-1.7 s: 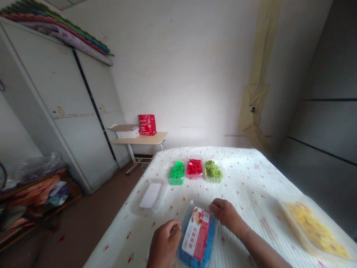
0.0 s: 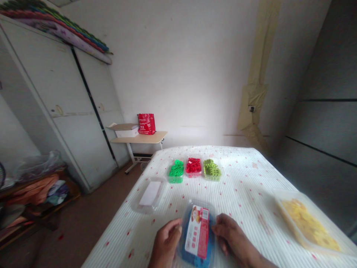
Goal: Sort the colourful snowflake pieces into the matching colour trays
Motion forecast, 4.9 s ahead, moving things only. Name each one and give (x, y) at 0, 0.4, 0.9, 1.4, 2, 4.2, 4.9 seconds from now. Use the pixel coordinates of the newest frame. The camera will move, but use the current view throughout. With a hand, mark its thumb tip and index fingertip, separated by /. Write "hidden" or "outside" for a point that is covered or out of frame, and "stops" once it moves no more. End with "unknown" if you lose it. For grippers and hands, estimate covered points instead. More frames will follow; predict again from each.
lidded clear tray of blue pieces: (197, 234) (197, 234) (198, 234) (199, 233) (200, 234) (274, 179) (274, 179)
left hand: (182, 225)/(182, 220) (182, 226)/(177, 215) (182, 229)/(179, 217) (190, 234)/(189, 223) (191, 239)/(188, 224) unknown
right hand: (213, 225)/(218, 229) (211, 226)/(215, 231) (213, 243)/(217, 242) (214, 235)/(219, 241) (215, 259)/(214, 258) (315, 209)/(323, 215) (326, 219)/(332, 223)

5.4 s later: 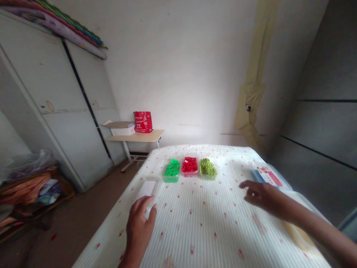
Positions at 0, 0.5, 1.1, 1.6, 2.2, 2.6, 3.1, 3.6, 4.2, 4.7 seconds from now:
clear tray of green pieces: (172, 170) (171, 171) (171, 190) (184, 228) (184, 228) (184, 228) (185, 227) (185, 228) (186, 228) (190, 228)
clear lid with label: (146, 192) (145, 195) (143, 193) (156, 200) (182, 214) (186, 219) (185, 221) (185, 222) (185, 222) (190, 223)
left hand: (154, 206)/(155, 198) (148, 207)/(139, 195) (137, 201)/(133, 195) unknown
right hand: (246, 198)/(240, 191) (178, 184)/(175, 173) (182, 204)/(182, 200) (204, 216)/(199, 209) (195, 183)/(191, 181) (196, 191)/(190, 192) (191, 193)/(193, 197) (192, 193)/(196, 197) (193, 192)/(197, 198) (203, 222)/(207, 224)

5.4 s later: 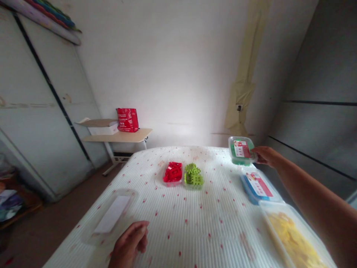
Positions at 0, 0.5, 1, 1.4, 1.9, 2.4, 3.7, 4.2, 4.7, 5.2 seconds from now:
clear tray of green pieces: (226, 183) (242, 161) stops
clear tray of red pieces: (173, 173) (173, 173) (173, 173) (173, 173) (167, 183) (155, 248) (155, 257) stops
clear lid with label: (225, 180) (242, 158) stops
clear lid with label: (112, 214) (112, 214) (112, 214) (112, 214) (112, 214) (116, 213) (119, 213) (114, 213) (110, 200) (84, 208)

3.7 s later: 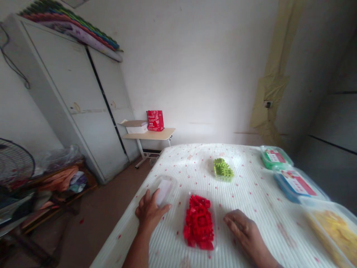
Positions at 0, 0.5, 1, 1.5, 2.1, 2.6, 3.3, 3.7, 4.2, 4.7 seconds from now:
clear lid with label: (162, 191) (160, 190) (158, 179) (146, 180) (199, 211) (201, 218) (201, 221) stops
left hand: (166, 204)/(157, 191) (160, 196)/(156, 189) (153, 194)/(152, 186) (137, 195)/(137, 188) (184, 213)/(182, 225) (182, 223)/(181, 232) (190, 193)/(185, 200) stops
right hand: (228, 219)/(227, 227) (226, 220)/(228, 231) (226, 220)/(227, 230) (228, 213)/(226, 214) (213, 191)/(210, 183) (213, 194)/(209, 188) (210, 194)/(211, 199) (209, 193)/(214, 199) stops

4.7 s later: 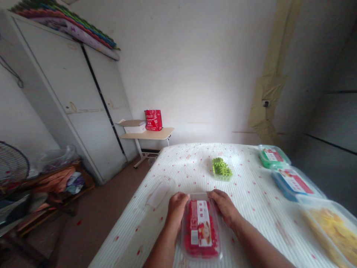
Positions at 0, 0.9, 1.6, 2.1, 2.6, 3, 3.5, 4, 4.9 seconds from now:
clear tray of red pieces: (201, 228) (227, 231) (249, 161) (247, 163) (250, 160) stops
clear tray of lime pieces: (221, 168) (221, 168) (221, 168) (221, 168) (221, 168) (221, 168) (221, 174) (218, 216) (218, 216)
clear lid with label: (201, 223) (226, 226) (249, 158) (248, 159) (250, 157) stops
clear lid with label: (158, 194) (158, 194) (158, 194) (158, 194) (158, 194) (158, 194) (162, 191) (158, 185) (218, 209)
left hand: (190, 195)/(187, 200) (192, 202)/(193, 209) (194, 203)/(193, 213) (196, 204)/(194, 212) (195, 204)/(194, 213) (194, 204)/(193, 212) (165, 201)/(157, 189) (157, 195)/(157, 190) (204, 213)/(199, 224)
right hand: (208, 192)/(212, 199) (252, 238)/(251, 238) (257, 161)/(257, 164) (247, 164)/(248, 161) (248, 168)/(241, 163) (239, 164)/(237, 159) (234, 176)/(231, 170) (237, 204)/(233, 201) (225, 188)/(221, 184)

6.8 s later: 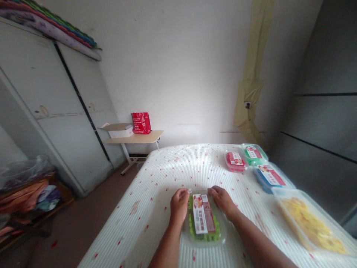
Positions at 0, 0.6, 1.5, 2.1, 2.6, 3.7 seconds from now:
clear tray of lime pieces: (204, 220) (204, 218) (245, 197) (256, 197) stops
clear lid with label: (203, 214) (203, 213) (246, 192) (255, 191) stops
left hand: (189, 191)/(189, 192) (190, 215)/(188, 205) (241, 205)/(223, 188) (252, 202)/(232, 185) (242, 202)/(231, 186) (228, 197)/(218, 186)
right hand: (209, 189)/(212, 198) (227, 201)/(223, 214) outside/(347, 201) outside/(348, 203) outside/(344, 202) outside/(343, 206)

